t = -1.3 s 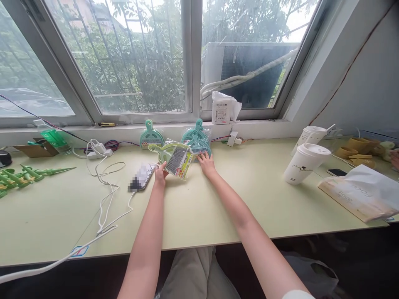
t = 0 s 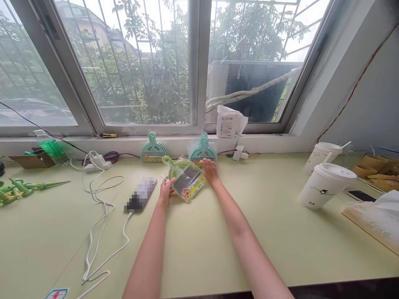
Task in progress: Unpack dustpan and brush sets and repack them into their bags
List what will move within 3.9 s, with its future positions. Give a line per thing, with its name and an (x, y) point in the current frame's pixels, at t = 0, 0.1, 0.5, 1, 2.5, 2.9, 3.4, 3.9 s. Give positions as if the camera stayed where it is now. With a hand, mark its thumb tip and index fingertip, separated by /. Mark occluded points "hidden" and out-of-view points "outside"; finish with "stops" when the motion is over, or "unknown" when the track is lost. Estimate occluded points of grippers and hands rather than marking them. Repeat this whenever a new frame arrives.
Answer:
light green dustpan: (185, 179) (185, 178) (190, 177) (202, 184) (209, 186) (207, 198) (226, 179) (222, 181)
light green brush with grey bristles: (185, 178) (184, 177) (190, 175) (202, 184) (211, 187) (210, 196) (225, 182) (221, 183)
colourful paper label strip: (193, 189) (193, 189) (197, 194) (221, 220) (289, 235) stops
clear plastic bag: (186, 180) (186, 180) (192, 179) (204, 187) (198, 183) (193, 190) (178, 177) (172, 170)
left hand: (176, 178)/(172, 176) (176, 178)/(172, 176) (180, 179)/(179, 175) (192, 185)/(190, 179) (184, 175)/(184, 174) (188, 181)/(187, 182) (166, 178)/(162, 174) (158, 172)/(156, 169)
right hand: (204, 167)/(201, 162) (202, 168)/(201, 167) (212, 172)/(207, 175) (221, 186)/(223, 180) (221, 187)/(223, 180) (221, 192)/(221, 184) (236, 186)/(238, 182) (232, 187)/(234, 183)

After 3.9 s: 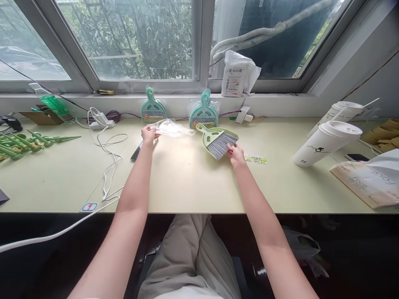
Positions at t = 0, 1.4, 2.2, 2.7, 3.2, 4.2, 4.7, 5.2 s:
light green dustpan: (218, 140) (209, 143) (207, 156) (216, 161) (216, 161) (199, 140) (190, 138) (203, 149)
light green brush with grey bristles: (216, 142) (232, 150) (239, 159) (218, 162) (218, 163) (200, 142) (189, 139) (203, 149)
colourful paper label strip: (255, 159) (255, 159) (255, 159) (255, 159) (255, 159) (226, 150) (240, 143) (216, 156)
clear plastic bag: (171, 130) (168, 144) stops
left hand: (156, 130)/(155, 127) (195, 141)/(198, 135) (194, 148)/(192, 150) (207, 156)/(206, 160) (198, 155)/(204, 156) (194, 144)/(193, 139) (183, 138)/(185, 140) (199, 148)/(201, 145)
right hand: (227, 145)/(229, 142) (241, 135)/(230, 141) (237, 149)/(239, 150) (214, 152)/(216, 153) (209, 154)/(211, 155) (227, 150)/(229, 148) (233, 141)/(234, 138) (216, 149)/(216, 143)

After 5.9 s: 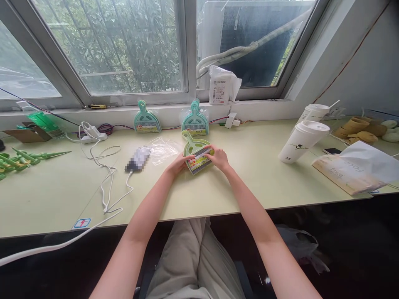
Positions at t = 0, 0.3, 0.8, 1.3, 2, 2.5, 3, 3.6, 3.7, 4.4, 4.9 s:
light green dustpan: (198, 154) (197, 150) (197, 146) (200, 148) (198, 154) (197, 154) (198, 146) (201, 142) (204, 142) (204, 138) (202, 141)
light green brush with grey bristles: (197, 154) (196, 150) (197, 145) (199, 148) (198, 154) (197, 153) (198, 145) (201, 142) (203, 142) (204, 138) (202, 141)
colourful paper label strip: (201, 159) (199, 155) (204, 147) (207, 150) (205, 155) (206, 155) (203, 146) (203, 146) (205, 144) (204, 141) (202, 144)
clear plastic bag: (164, 150) (164, 150) (164, 150) (169, 149) (167, 152) (179, 137) (192, 130) (195, 133) (198, 132) (200, 132) (200, 137)
left hand: (196, 156)/(196, 151) (195, 157)/(194, 147) (183, 145)/(186, 146) (179, 154)/(180, 154) (177, 151)/(180, 150) (182, 149)/(187, 146) (179, 141)/(164, 135) (197, 149)/(198, 147) (199, 151)/(202, 149) stops
right hand: (205, 154)/(205, 149) (207, 149)/(215, 138) (204, 150)/(205, 149) (206, 151)/(207, 149) (205, 155)/(205, 151) (203, 155)/(204, 152) (203, 150)/(203, 147) (205, 148)/(207, 147) (207, 146)/(209, 146) (208, 145)/(210, 144) (208, 145)/(208, 146)

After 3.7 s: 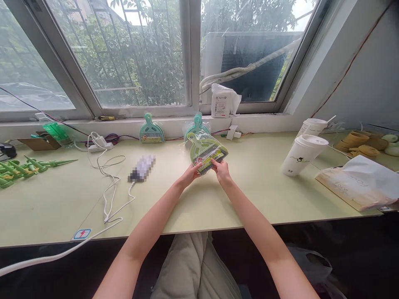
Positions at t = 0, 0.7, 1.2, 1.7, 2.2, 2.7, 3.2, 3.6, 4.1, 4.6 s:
light green dustpan: (206, 153) (207, 150) (204, 152) (199, 151) (197, 153) (198, 160) (200, 161) (200, 158) (202, 158) (211, 150)
light green brush with grey bristles: (206, 153) (207, 150) (204, 152) (199, 151) (197, 152) (198, 159) (200, 160) (200, 157) (202, 157) (211, 149)
colourful paper label strip: (209, 158) (210, 155) (208, 157) (202, 156) (200, 158) (199, 162) (202, 165) (201, 162) (204, 161) (210, 155)
clear plastic bag: (202, 145) (204, 145) (204, 149) (198, 150) (197, 151) (198, 159) (200, 161) (200, 159) (202, 158) (210, 150)
left hand: (202, 162)/(205, 160) (204, 161)/(205, 157) (203, 163)/(202, 158) (196, 162)/(196, 157) (191, 161)/(192, 158) (188, 160)/(193, 161) (195, 166)/(197, 162) (194, 165)/(196, 160) (197, 169)/(198, 160) unknown
right hand: (210, 158)/(212, 157) (210, 156)/(213, 155) (211, 157)/(210, 157) (211, 159)/(213, 158) (211, 159)/(211, 160) (217, 158)/(213, 161) (218, 158)/(216, 161) (214, 160)/(214, 157) (215, 162)/(217, 156) (221, 159)/(222, 157)

